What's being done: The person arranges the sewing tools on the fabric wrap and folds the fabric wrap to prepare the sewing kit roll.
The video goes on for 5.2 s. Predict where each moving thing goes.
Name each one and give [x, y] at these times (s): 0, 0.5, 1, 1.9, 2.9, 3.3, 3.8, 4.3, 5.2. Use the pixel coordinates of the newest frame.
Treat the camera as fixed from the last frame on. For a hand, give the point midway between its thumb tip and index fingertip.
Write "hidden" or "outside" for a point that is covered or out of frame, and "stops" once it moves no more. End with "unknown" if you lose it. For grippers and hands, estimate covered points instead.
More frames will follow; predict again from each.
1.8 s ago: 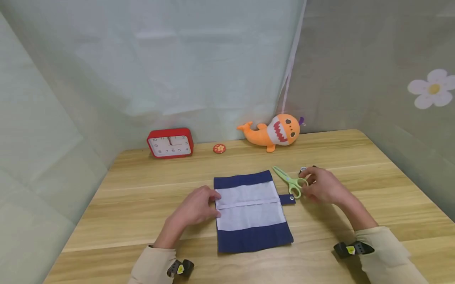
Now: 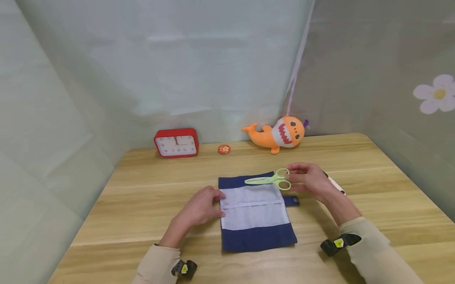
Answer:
light green scissors: [271, 180] [263, 182] [255, 184] [245, 185] [232, 198] [231, 199] [230, 202] stops
right hand: [278, 174] [269, 172] [259, 171] [241, 170] [219, 180] [218, 182] [216, 183] [225, 187] [256, 168]

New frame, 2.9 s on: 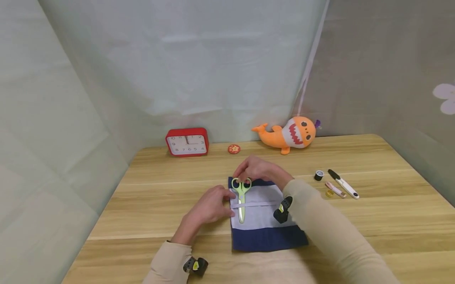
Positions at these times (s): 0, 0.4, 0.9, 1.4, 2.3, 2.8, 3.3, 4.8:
black thread spool: [319, 175] [319, 175] [319, 175] [319, 175] [319, 175] [319, 175] [319, 175] [304, 171]
left hand: [227, 208] [226, 207] [225, 208] [225, 209] [224, 205] [231, 204] [237, 207] [242, 208]
right hand: [229, 179] [227, 181] [226, 182] [235, 187] [265, 168] [299, 168] [313, 170] [296, 169]

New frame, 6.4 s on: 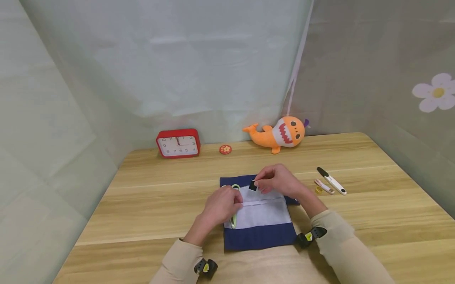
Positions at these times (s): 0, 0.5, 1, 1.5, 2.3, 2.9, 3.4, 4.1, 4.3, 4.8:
black thread spool: [254, 185] [249, 193] [248, 196] [247, 196] [247, 197] [245, 195] [244, 196] [244, 199] [244, 202] [244, 203]
right hand: [248, 184] [244, 191] [242, 194] [241, 194] [241, 196] [239, 194] [238, 202] [238, 203] stops

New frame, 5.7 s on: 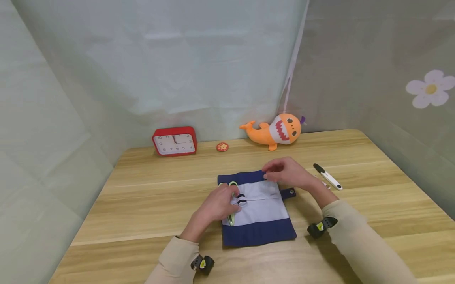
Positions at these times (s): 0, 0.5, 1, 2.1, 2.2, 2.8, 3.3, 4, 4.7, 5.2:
white thread snips with black cap: [328, 177] [328, 177] [328, 177] [326, 176] [326, 176] [327, 170] [327, 168] [312, 163] [286, 160] [274, 167]
left hand: [232, 204] [234, 203] [238, 201] [242, 202] stops
right hand: [257, 175] [305, 167] [329, 177] [330, 185] [330, 185] [331, 176] [330, 172] [319, 164] [291, 153] [275, 155]

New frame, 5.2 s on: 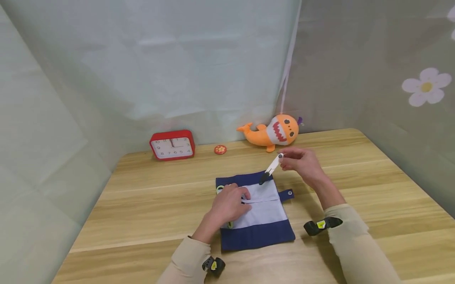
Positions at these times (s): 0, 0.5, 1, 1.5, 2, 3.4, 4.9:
white thread snips with black cap: [271, 169] [265, 171] [260, 180] [256, 182] [254, 184] [249, 197] [250, 203]
right hand: [272, 157] [267, 158] [259, 165] [254, 168] [249, 171] [240, 182] [240, 190]

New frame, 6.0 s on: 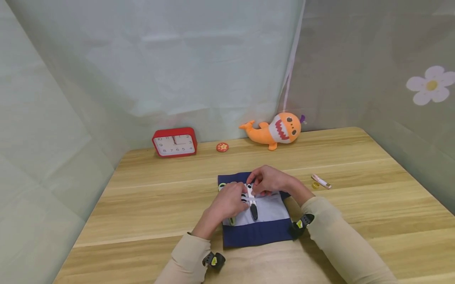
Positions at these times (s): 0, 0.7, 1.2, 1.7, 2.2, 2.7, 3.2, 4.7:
small white and pink tube: [321, 181] [321, 181] [321, 181] [321, 181] [321, 181] [320, 175] [301, 166] [262, 187]
left hand: [240, 201] [239, 197] [246, 195] [249, 197] stops
right hand: [243, 190] [277, 164] [319, 173] [319, 186] [319, 187] [318, 180] [300, 165] [256, 179]

